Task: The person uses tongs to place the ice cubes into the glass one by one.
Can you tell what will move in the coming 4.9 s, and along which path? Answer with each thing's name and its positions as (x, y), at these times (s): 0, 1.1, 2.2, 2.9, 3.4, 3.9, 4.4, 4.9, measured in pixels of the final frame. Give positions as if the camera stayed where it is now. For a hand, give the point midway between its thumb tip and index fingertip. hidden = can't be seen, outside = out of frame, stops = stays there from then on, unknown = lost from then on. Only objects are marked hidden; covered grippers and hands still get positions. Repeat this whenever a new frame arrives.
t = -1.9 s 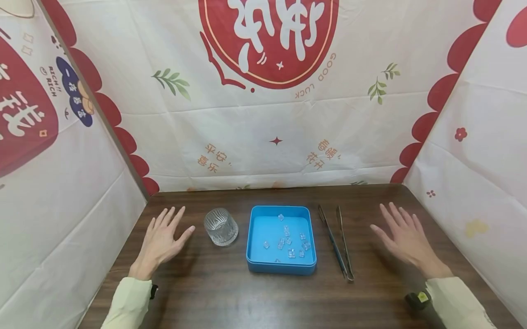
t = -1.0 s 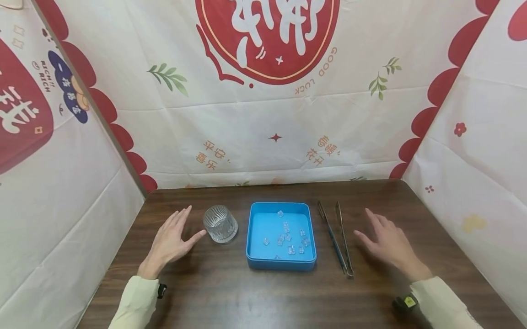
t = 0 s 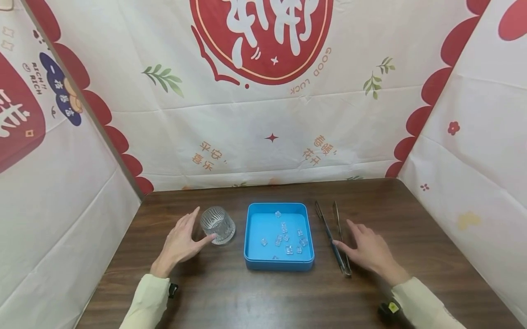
ribbed clear glass: (217, 225) (218, 225) (220, 227) (222, 227) (222, 229) (222, 231) (223, 236) (226, 239)
metal tongs: (336, 238) (336, 238) (342, 235) (342, 235) (342, 234) (344, 235) (346, 233) (347, 230)
left hand: (215, 222) (221, 222) (228, 224) (231, 224) (232, 225) (232, 227) (233, 232) (235, 235)

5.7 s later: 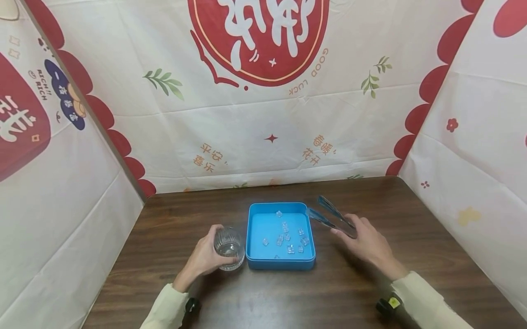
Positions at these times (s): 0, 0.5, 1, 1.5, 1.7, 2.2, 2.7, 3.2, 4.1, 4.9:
ribbed clear glass: (229, 248) (229, 255) (230, 261) stops
metal tongs: (345, 227) (340, 225) (334, 226) (331, 224) (330, 224) (326, 224) (322, 224) (315, 227) (303, 234) (300, 236)
left hand: (239, 242) (241, 251) (243, 256) stops
right hand: (348, 223) (343, 224) (335, 225) (330, 223) (328, 223) (325, 223) (321, 223) (313, 227) (300, 236) (297, 238)

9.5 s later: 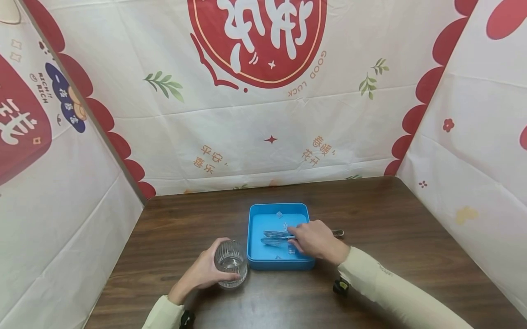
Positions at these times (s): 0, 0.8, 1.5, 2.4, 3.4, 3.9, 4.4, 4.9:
metal tongs: (302, 236) (299, 234) (304, 227) (300, 222) (283, 232) (276, 238) (275, 241) (276, 243)
clear ice cube: (267, 239) (264, 236) (265, 227) (259, 220) (238, 234) (232, 241) (231, 245) (232, 247)
right hand: (297, 238) (295, 236) (300, 231) (296, 227) (277, 237) (270, 244) (270, 247) (270, 248)

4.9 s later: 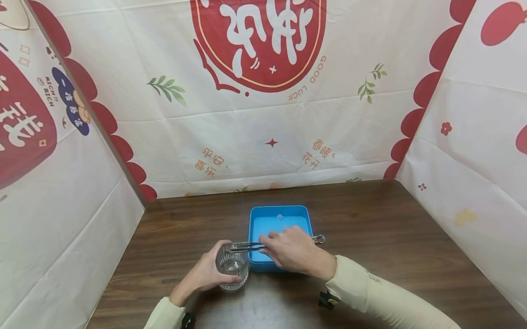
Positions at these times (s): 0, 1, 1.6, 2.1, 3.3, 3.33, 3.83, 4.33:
metal tongs: (277, 244) (279, 242) (297, 234) (312, 229) (311, 235) stops
right hand: (271, 250) (275, 248) (293, 237) (307, 231) (307, 240) stops

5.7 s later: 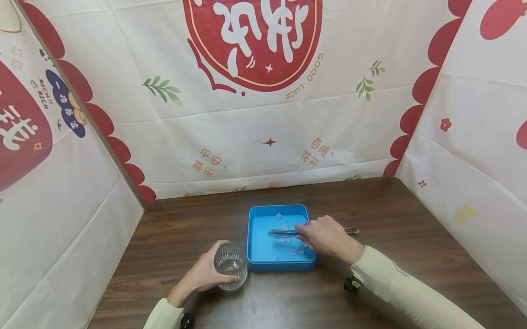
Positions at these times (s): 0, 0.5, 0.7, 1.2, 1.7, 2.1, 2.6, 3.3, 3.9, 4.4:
metal tongs: (312, 232) (312, 230) (312, 228) (311, 227) (307, 226) (298, 227) (284, 229) (274, 232) (273, 240) (271, 242)
clear ice cube: (274, 234) (272, 231) (271, 230) (269, 228) (264, 227) (255, 228) (240, 232) (230, 238) (230, 246) (228, 249)
right hand: (308, 237) (307, 235) (306, 234) (305, 233) (300, 232) (291, 233) (279, 235) (270, 239) (268, 247) (268, 250)

